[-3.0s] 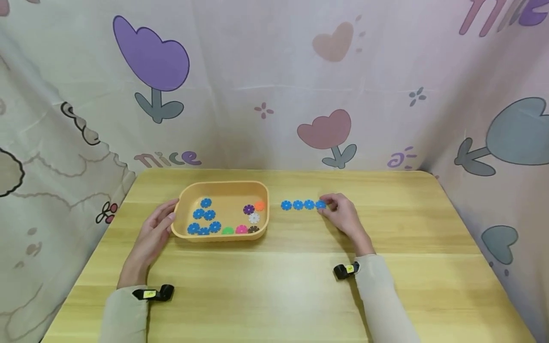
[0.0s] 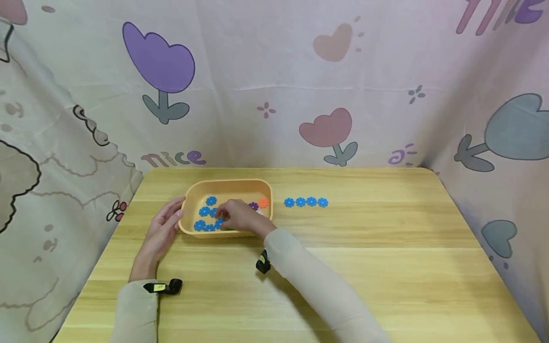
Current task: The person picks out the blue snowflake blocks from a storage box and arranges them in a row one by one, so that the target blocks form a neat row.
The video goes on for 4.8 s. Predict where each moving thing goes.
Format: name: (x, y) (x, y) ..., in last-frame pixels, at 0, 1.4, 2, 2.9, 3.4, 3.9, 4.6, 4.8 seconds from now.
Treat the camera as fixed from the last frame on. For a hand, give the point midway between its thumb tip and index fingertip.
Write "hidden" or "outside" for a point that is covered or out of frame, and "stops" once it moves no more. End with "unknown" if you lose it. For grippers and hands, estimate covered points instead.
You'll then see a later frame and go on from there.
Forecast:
blue snowflake block: (220, 224) (232, 205) (258, 201) (305, 200) (329, 193) (338, 199) (334, 201) (334, 201)
right hand: (210, 225) (222, 207) (248, 202) (299, 202) (324, 195) (333, 199) (330, 202) (330, 202)

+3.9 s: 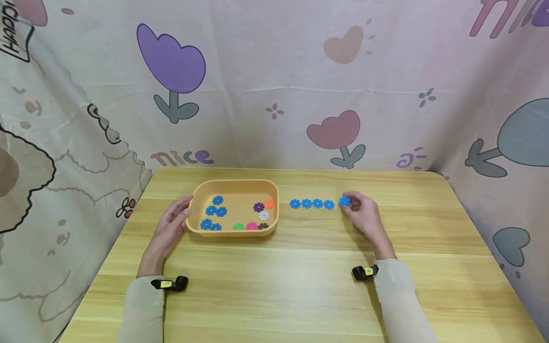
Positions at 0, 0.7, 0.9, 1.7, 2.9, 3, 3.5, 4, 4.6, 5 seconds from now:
right hand: (339, 202) (336, 204) (336, 205) (329, 199) (245, 198) (239, 199) (217, 202) (211, 210) (213, 214) (212, 206)

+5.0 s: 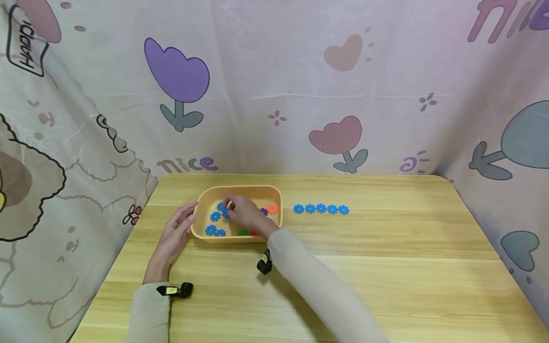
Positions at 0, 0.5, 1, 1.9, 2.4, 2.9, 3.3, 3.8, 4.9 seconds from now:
blue snowflake block: (226, 212) (234, 205) (253, 200) (294, 203) (323, 204) (348, 199) (357, 204) (356, 208) (355, 209)
right hand: (217, 212) (226, 204) (244, 202) (288, 205) (319, 206) (344, 200) (354, 206) (353, 210) (353, 210)

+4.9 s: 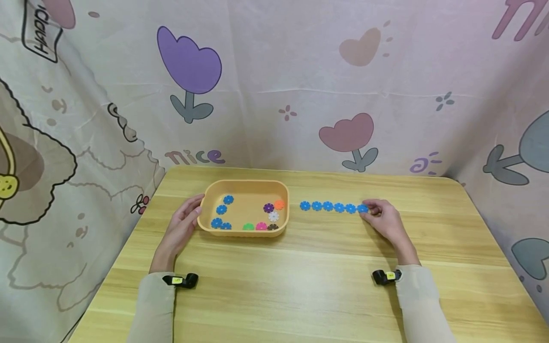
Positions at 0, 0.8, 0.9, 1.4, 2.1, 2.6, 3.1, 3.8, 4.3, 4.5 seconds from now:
blue snowflake block: (226, 226) (226, 226) (226, 226) (226, 226) (226, 226) (226, 226) (226, 226) (228, 222) (232, 211) (236, 206)
right hand: (360, 210) (343, 203) (340, 203) (307, 208) (246, 208) (221, 215) (218, 226) (222, 219) (223, 211) (227, 207)

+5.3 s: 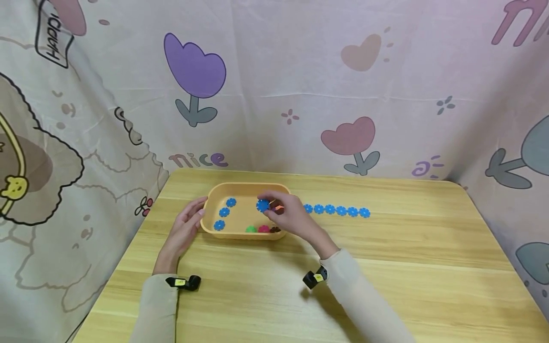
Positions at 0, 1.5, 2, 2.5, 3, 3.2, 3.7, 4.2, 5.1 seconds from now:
blue snowflake block: (262, 205) (333, 211) (354, 207) (374, 206) (378, 211) stops
right hand: (254, 207) (328, 213) (348, 209) (370, 208) (376, 212) (376, 213) (375, 214) (375, 214) (362, 207)

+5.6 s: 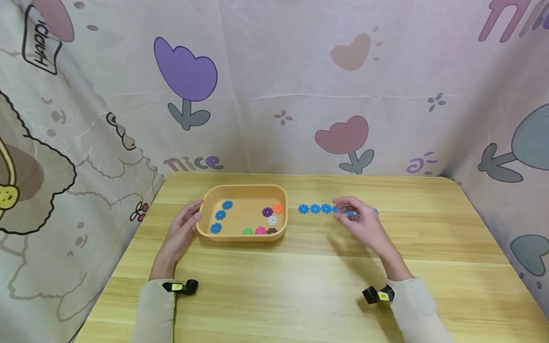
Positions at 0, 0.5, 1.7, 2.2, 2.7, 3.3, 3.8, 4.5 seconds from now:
blue snowflake block: (226, 205) (226, 205) (226, 205) (227, 205) (233, 208) (236, 211) (240, 206) (260, 199)
right hand: (330, 210) (290, 213) (225, 200) (217, 204) (222, 210) (226, 215) (228, 210) (251, 201)

